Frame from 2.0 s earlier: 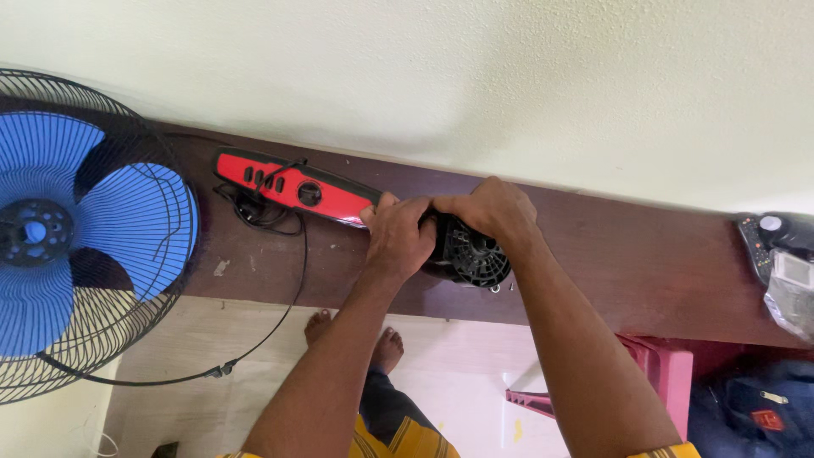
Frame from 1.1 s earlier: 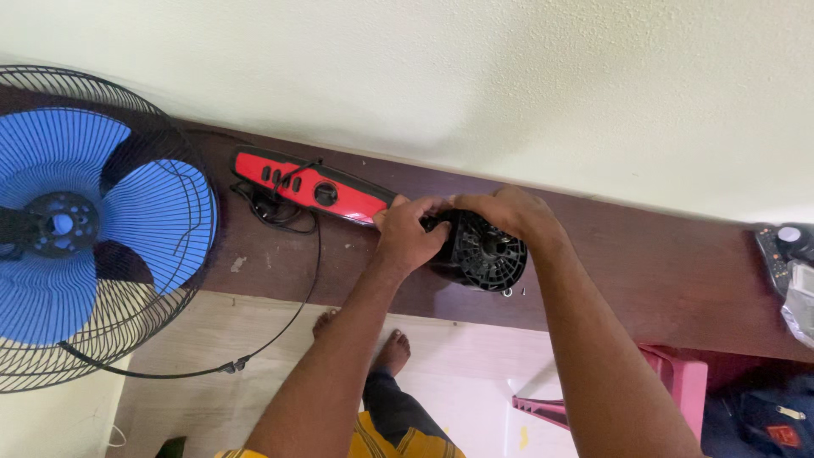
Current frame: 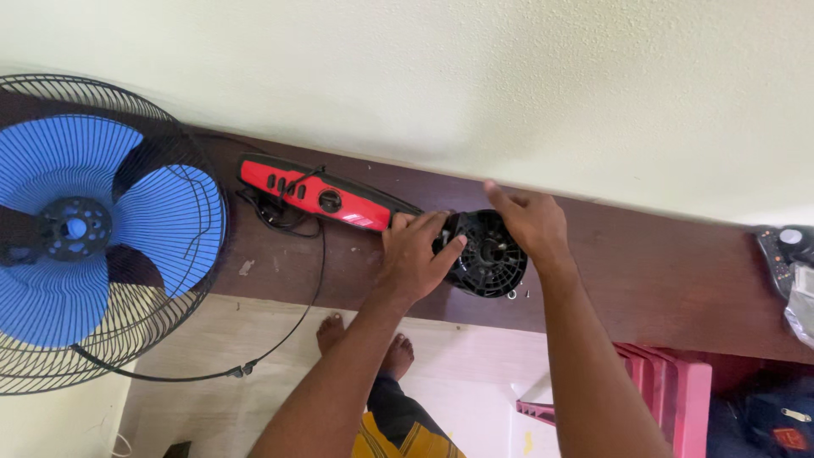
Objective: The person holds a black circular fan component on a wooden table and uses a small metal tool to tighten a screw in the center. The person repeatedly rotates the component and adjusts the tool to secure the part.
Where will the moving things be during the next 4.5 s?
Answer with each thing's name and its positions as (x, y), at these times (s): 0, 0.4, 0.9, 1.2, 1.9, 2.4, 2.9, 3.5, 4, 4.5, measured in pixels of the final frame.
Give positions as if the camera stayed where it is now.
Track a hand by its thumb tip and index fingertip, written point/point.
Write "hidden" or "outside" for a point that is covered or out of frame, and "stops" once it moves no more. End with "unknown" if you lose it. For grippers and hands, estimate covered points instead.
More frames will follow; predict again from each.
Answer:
black circular motor cover: (487, 254) (480, 251) (473, 249) (471, 244) (473, 250) (472, 254) (470, 257) (472, 262) stops
left hand: (462, 243)/(449, 218) (458, 225)/(446, 215) (455, 198)/(434, 219) (458, 196)/(435, 214) (462, 203)/(444, 217) (459, 204)/(446, 214) (467, 214)/(447, 215) (465, 219)/(448, 224) (480, 226)/(448, 220) (478, 229)/(447, 223)
right hand: (483, 184)/(513, 204) (517, 239)/(499, 259) (511, 235)/(502, 258) (512, 229)/(504, 243) (499, 215)/(501, 253) (510, 227)/(501, 242) (506, 228)/(503, 247) (511, 234)/(507, 249) stops

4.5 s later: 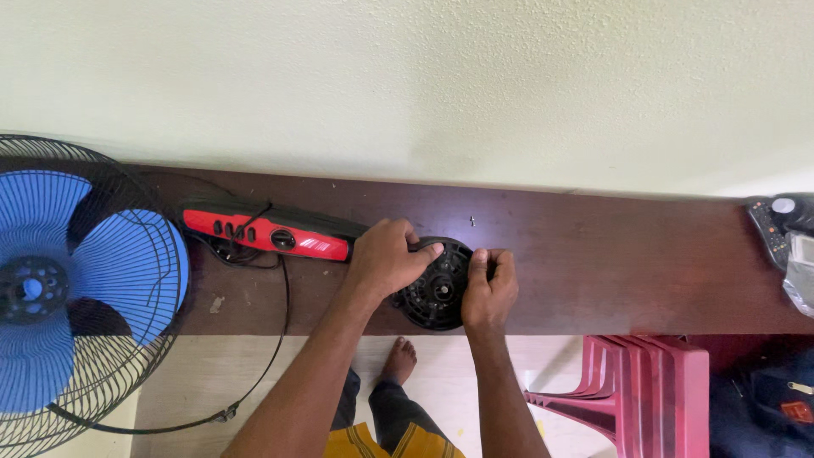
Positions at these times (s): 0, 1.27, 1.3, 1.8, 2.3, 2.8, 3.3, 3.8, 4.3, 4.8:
black circular motor cover: (439, 285) (439, 277) (439, 277) (439, 275) (442, 262) stops
left hand: (440, 249)/(410, 244) (408, 236)/(394, 241) (408, 239)/(395, 248) (414, 261)/(396, 268) (412, 249)/(396, 258) (408, 247)/(398, 246) (411, 242)/(401, 229) (410, 242)/(404, 233) (407, 227)/(405, 229) (408, 235)/(406, 230)
right hand: (482, 250)/(479, 262) (479, 240)/(476, 267) (479, 240)/(476, 267) (478, 240)/(473, 263) (481, 224)/(485, 246) (480, 226)/(481, 244) (477, 231)/(477, 252) (475, 229)/(480, 248) (475, 241)/(482, 265) (486, 258)/(472, 280)

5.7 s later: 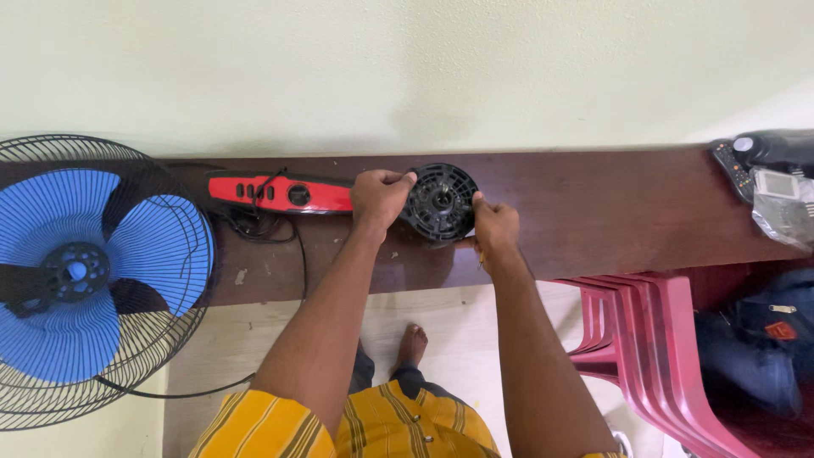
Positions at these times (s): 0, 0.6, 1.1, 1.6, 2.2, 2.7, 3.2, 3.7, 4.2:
left hand: (413, 176)/(404, 183) (414, 182)/(404, 202) (413, 191)/(402, 199) (409, 194)/(399, 205) (410, 173)/(402, 174) (417, 175)/(413, 179) stops
right hand: (477, 192)/(472, 213) (481, 195)/(477, 215) (477, 205)/(473, 221) (476, 209)/(469, 211) (473, 215)/(474, 219) (480, 216)/(474, 220) (482, 206)/(478, 227) (480, 200)/(483, 206) (476, 206)/(470, 219)

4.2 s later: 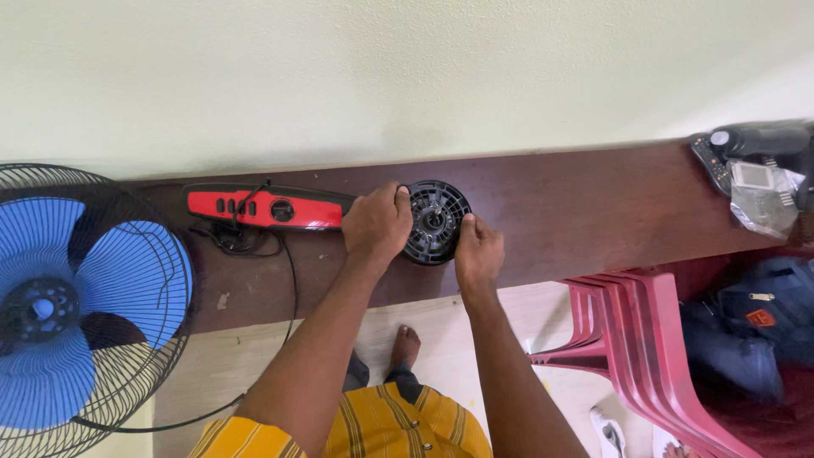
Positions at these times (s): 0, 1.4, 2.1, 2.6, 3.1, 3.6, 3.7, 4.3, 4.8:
black circular motor cover: (432, 221) (429, 220) (427, 217) (429, 214) (436, 215) (437, 206) (438, 204) (425, 212) (431, 216)
left hand: (402, 187)/(397, 195) (408, 187)/(402, 201) (411, 201)/(396, 194) (407, 203)/(395, 191) (404, 194)/(398, 196) (401, 180)/(405, 182) (402, 178)/(407, 176) (405, 187)/(402, 181) (408, 189)/(419, 181)
right hand: (468, 217)/(462, 230) (424, 225)/(446, 218) (424, 224)/(443, 215) (425, 217)/(448, 215) (445, 225)/(474, 223) (479, 196)/(472, 203) (482, 195)/(473, 203) (462, 191)/(452, 189) (474, 198)/(458, 194)

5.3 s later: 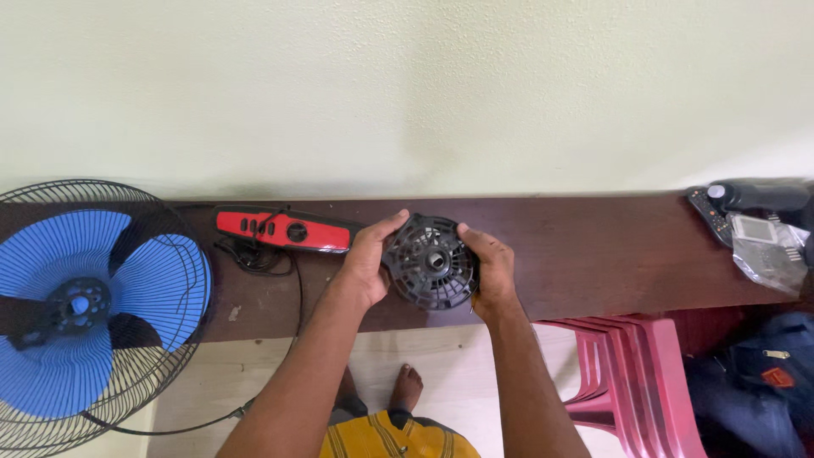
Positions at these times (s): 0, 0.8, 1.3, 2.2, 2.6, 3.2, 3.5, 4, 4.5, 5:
black circular motor cover: (432, 262) (427, 289) (439, 293) (452, 286) (445, 271) (433, 237) (428, 226) (423, 231) stops
left hand: (404, 213)/(414, 224) (389, 249)/(399, 253) (388, 255)/(397, 266) (401, 261)/(406, 259) (407, 257)/(404, 252) (404, 220)/(401, 211) (399, 214)/(395, 207) (395, 218)/(392, 213) (395, 218)/(389, 211) (391, 220)/(385, 218)
right hand: (464, 228)/(457, 234) (456, 265)/(451, 275) (471, 268)/(471, 275) (484, 255)/(480, 261) (483, 242)/(476, 251) (475, 210)/(467, 220) (465, 199)/(461, 212) (457, 205)/(455, 227) (453, 211)/(454, 235) (449, 215)/(454, 232)

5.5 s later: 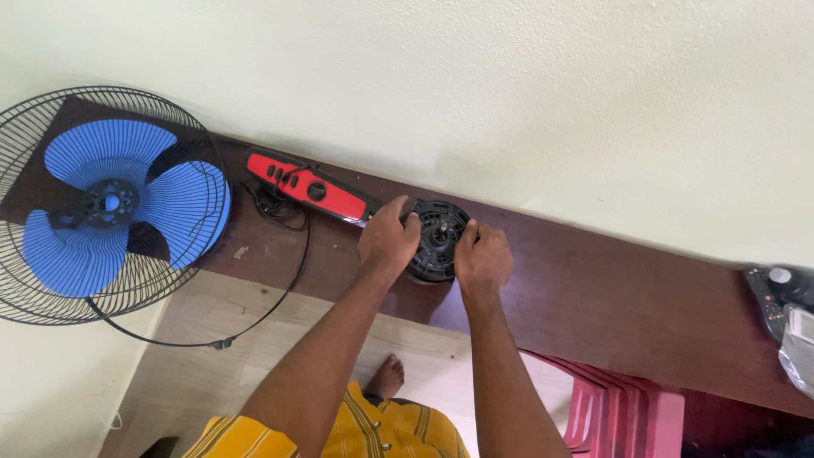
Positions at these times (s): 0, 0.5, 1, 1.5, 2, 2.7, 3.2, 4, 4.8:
left hand: (416, 211)/(404, 195) (426, 202)/(410, 204) (423, 200)/(411, 202) (421, 198)/(412, 200) (420, 208)/(412, 203) (424, 204)/(419, 198) (426, 205)/(424, 200) (419, 203)/(416, 201) (410, 212)/(406, 214)
right hand: (472, 221)/(475, 233) (468, 219)/(472, 243) (469, 217)/(469, 242) (466, 215)/(467, 238) (470, 215)/(470, 234) (470, 233)/(472, 240) (433, 218)/(444, 226) (441, 222)/(436, 209) (441, 217)/(441, 215)

